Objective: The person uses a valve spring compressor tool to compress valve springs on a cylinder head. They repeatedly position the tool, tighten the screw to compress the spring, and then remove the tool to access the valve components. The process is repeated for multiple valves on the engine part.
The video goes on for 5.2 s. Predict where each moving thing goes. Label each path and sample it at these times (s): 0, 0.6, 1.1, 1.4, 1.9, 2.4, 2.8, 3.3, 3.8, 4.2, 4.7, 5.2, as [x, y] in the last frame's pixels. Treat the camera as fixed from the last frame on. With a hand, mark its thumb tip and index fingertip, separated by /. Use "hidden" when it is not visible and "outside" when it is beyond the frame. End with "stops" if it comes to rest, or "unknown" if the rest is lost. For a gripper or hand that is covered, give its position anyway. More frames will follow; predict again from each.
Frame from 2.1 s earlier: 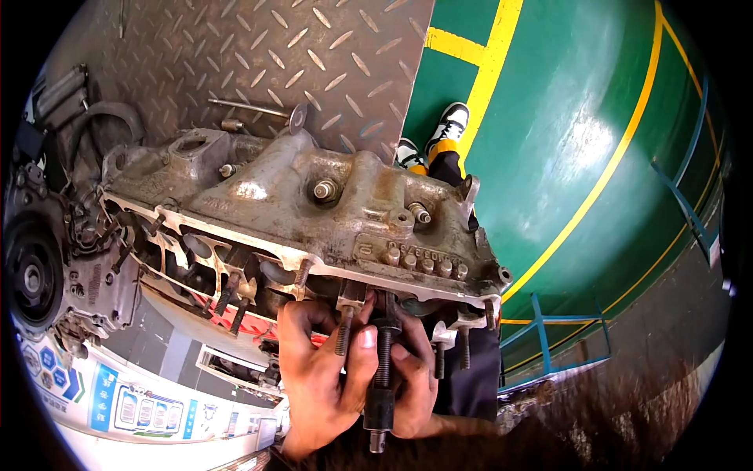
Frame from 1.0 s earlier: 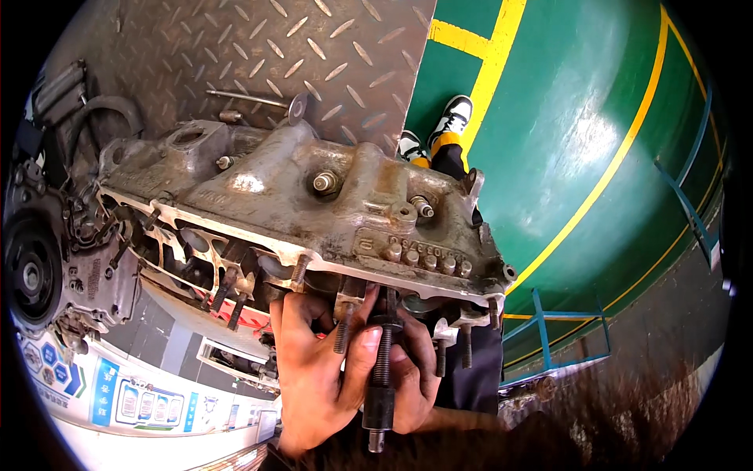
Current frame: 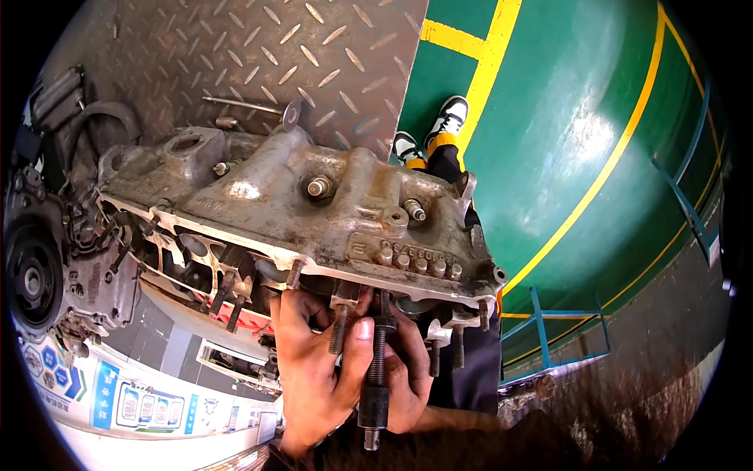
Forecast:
left hand: [368, 327]/[363, 292] [369, 328]/[361, 296] [366, 333]/[358, 294] [369, 329]/[361, 292] [367, 325]/[361, 288] [364, 332]/[359, 297] [371, 329]/[363, 297] [371, 332]/[364, 304] [370, 332]/[364, 308] [368, 333]/[363, 311] [366, 337]/[359, 309] [260, 394]/[271, 381]
right hand: [382, 350]/[385, 304] [378, 349]/[386, 305] [368, 352]/[365, 333] [369, 350]/[365, 333] [378, 346]/[385, 301] [379, 344]/[382, 299] [384, 347]/[391, 299] [381, 349]/[385, 305] [378, 346]/[379, 318] [376, 351]/[369, 329] [383, 349]/[387, 305] [404, 354]/[406, 305]

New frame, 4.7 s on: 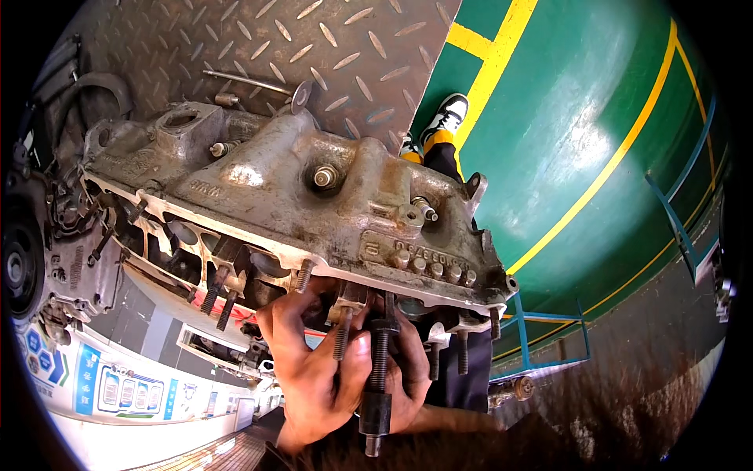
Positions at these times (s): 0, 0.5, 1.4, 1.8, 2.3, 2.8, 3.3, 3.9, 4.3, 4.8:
black C-clamp valve spring compressor: [374, 412] [367, 414] [412, 392] [431, 382] [368, 408] [392, 392] [392, 389] [392, 389] [392, 389] [401, 376]
small metal valve keeper: hidden hidden hidden hidden hidden outside [320, 198] [236, 430] hidden hidden
left hand: [364, 337]/[357, 308] [252, 398]/[263, 382] [460, 369]/[438, 353] [487, 359]/[454, 342] [444, 330]/[399, 314] [447, 322]/[408, 320] [354, 437]/[339, 436] [270, 421]/[211, 431] [280, 363]/[240, 380] [364, 330]/[356, 320]
right hand: [377, 348]/[383, 304] [399, 355]/[403, 304] [526, 382]/[496, 375] [462, 314]/[423, 304] outside outside [295, 203]/[345, 174] [232, 461]/[246, 429] outside/[403, 378] [400, 401]/[423, 318]

